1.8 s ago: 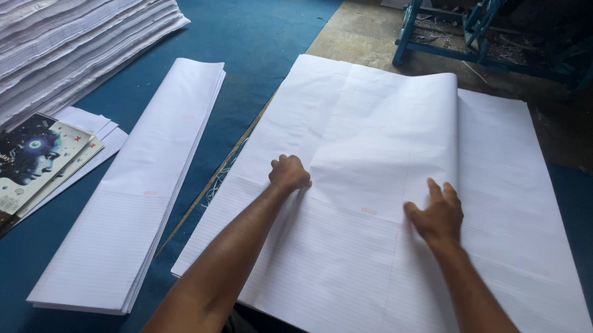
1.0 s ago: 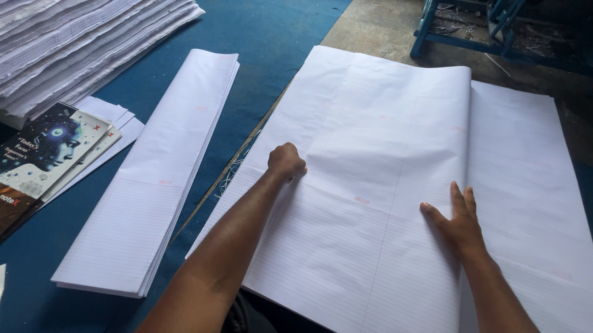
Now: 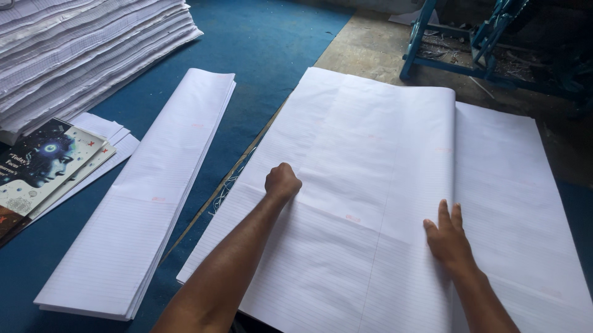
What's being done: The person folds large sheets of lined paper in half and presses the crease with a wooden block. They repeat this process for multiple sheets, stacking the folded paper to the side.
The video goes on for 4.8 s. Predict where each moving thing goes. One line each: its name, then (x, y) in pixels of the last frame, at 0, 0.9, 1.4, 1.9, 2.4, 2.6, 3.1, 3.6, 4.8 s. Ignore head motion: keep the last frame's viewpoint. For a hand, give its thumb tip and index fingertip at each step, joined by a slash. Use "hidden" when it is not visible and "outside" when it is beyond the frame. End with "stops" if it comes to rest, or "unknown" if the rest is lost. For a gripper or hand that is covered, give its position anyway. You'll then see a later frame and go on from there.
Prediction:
dark flat wooden block: hidden hidden hidden hidden outside outside outside outside (441, 227)
left hand: (294, 184)/(290, 180) (294, 181)/(291, 180) (294, 181)/(291, 180) (316, 181)/(307, 179) (329, 197)/(326, 169) (329, 198)/(326, 169) (330, 197)/(327, 168) (324, 196)/(332, 165) (330, 198)/(335, 166)
right hand: (427, 221)/(446, 202) (432, 218)/(446, 200) (431, 219)/(443, 201) (466, 221)/(464, 211) (577, 292)/(570, 282) outside outside outside (443, 235)/(431, 218)

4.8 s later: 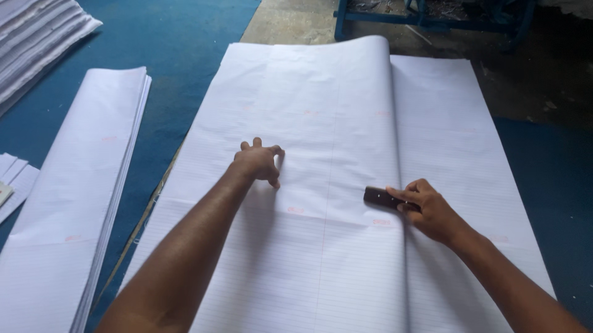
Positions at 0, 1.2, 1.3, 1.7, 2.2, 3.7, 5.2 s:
large folded sheet of lined paper: (323, 199) (325, 197) (323, 198) (332, 192) (335, 184) (333, 187) (323, 200)
dark flat wooden block: (393, 201) (398, 103) (397, 98) (400, 82) (402, 68) (403, 81) (405, 185)
left hand: (277, 187)/(280, 150) (277, 187)/(280, 148) (278, 186)/(282, 147) (289, 175)/(289, 136) (307, 133)/(305, 110) (317, 141)/(306, 96) (283, 179)/(277, 159)
right hand: (398, 206)/(385, 190) (398, 108)/(396, 94) (398, 102)/(397, 88) (399, 86)/(400, 74) (403, 72)/(406, 61) (406, 86)/(404, 74) (408, 191)/(400, 175)

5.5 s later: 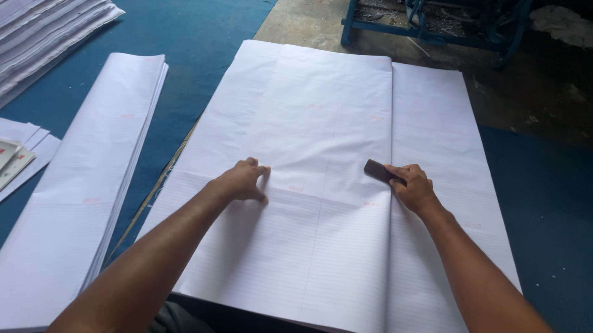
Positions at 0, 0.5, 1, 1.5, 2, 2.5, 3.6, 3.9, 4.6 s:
dark flat wooden block: (388, 176) (386, 212) (385, 265) (387, 311) outside (460, 267) (449, 255) stops
left hand: (266, 204)/(267, 169) (265, 214)/(265, 168) (264, 211)/(265, 169) (266, 210)/(268, 168) (266, 210)/(266, 167) (265, 212)/(266, 168) (231, 162)/(230, 157) (238, 163)/(238, 162) (257, 168)/(256, 167)
right hand: (392, 181)/(387, 168) (390, 217)/(383, 201) (387, 267)/(377, 247) (390, 311)/(373, 294) outside/(375, 325) (459, 266)/(461, 247) (373, 188)/(396, 185) (378, 176)/(380, 175) (317, 165)/(325, 160)

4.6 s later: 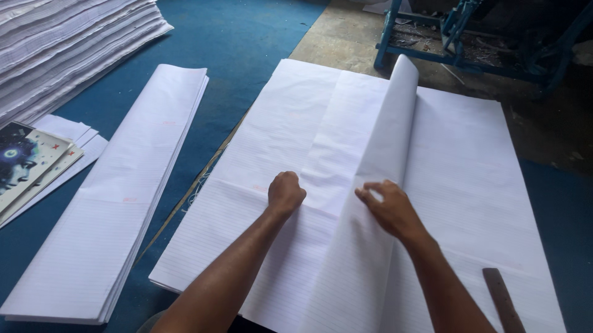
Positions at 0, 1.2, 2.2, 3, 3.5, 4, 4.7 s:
large folded sheet of lined paper: (354, 211) (334, 200) stops
right hand: (362, 194)/(367, 189) (337, 196)/(360, 175) (352, 190)/(375, 173) stops

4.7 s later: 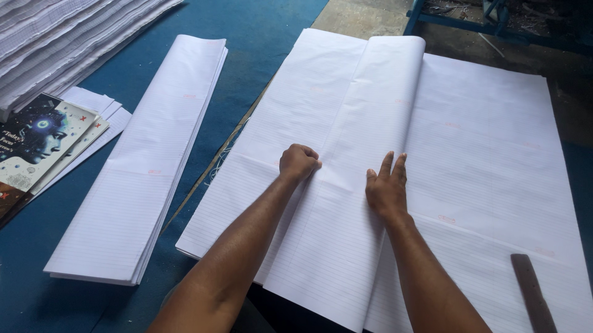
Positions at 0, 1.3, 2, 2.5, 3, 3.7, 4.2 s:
dark flat wooden block: (532, 295) (532, 295) (532, 295) (529, 285) (493, 225) (381, 147) (385, 156)
left hand: (321, 164)/(317, 160) (349, 150)/(341, 142) (342, 146)/(344, 136) (349, 143)/(353, 127) (359, 139)/(353, 129) (357, 137)/(349, 117) (358, 138)/(345, 113)
right hand: (370, 169)/(394, 154) (367, 173)/(391, 156) (516, 263)/(534, 257) (523, 280)/(538, 277) (487, 235)/(495, 235) (382, 169)/(373, 151) (385, 179)/(376, 165)

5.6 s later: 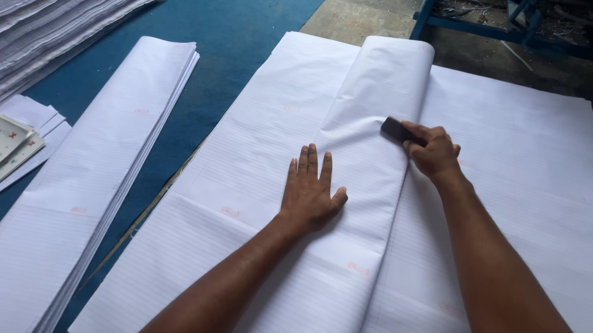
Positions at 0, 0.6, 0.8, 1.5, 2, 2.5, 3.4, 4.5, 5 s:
large folded sheet of lined paper: (338, 231) (340, 228) (343, 228) (348, 227) (358, 232) (357, 222) (367, 198) (349, 222) (342, 230)
dark flat wooden block: (410, 138) (414, 117) (416, 117) (417, 119) (417, 120) (423, 110) (435, 74) (422, 119) (403, 172)
left hand: (344, 189)/(325, 152) (343, 172)/(329, 151) (328, 147)/(311, 129) (331, 139)/(317, 139) (332, 146)/(322, 149) (336, 141)/(355, 122) (328, 167)/(353, 141) (326, 155)/(340, 147) (338, 175)/(338, 149)
right hand: (405, 146)/(403, 125) (411, 125)/(410, 107) (413, 126)/(411, 107) (414, 127)/(413, 107) (415, 129)/(413, 109) (422, 123)/(418, 104) (434, 81)/(436, 63) (420, 127)/(421, 108) (402, 184)/(399, 160)

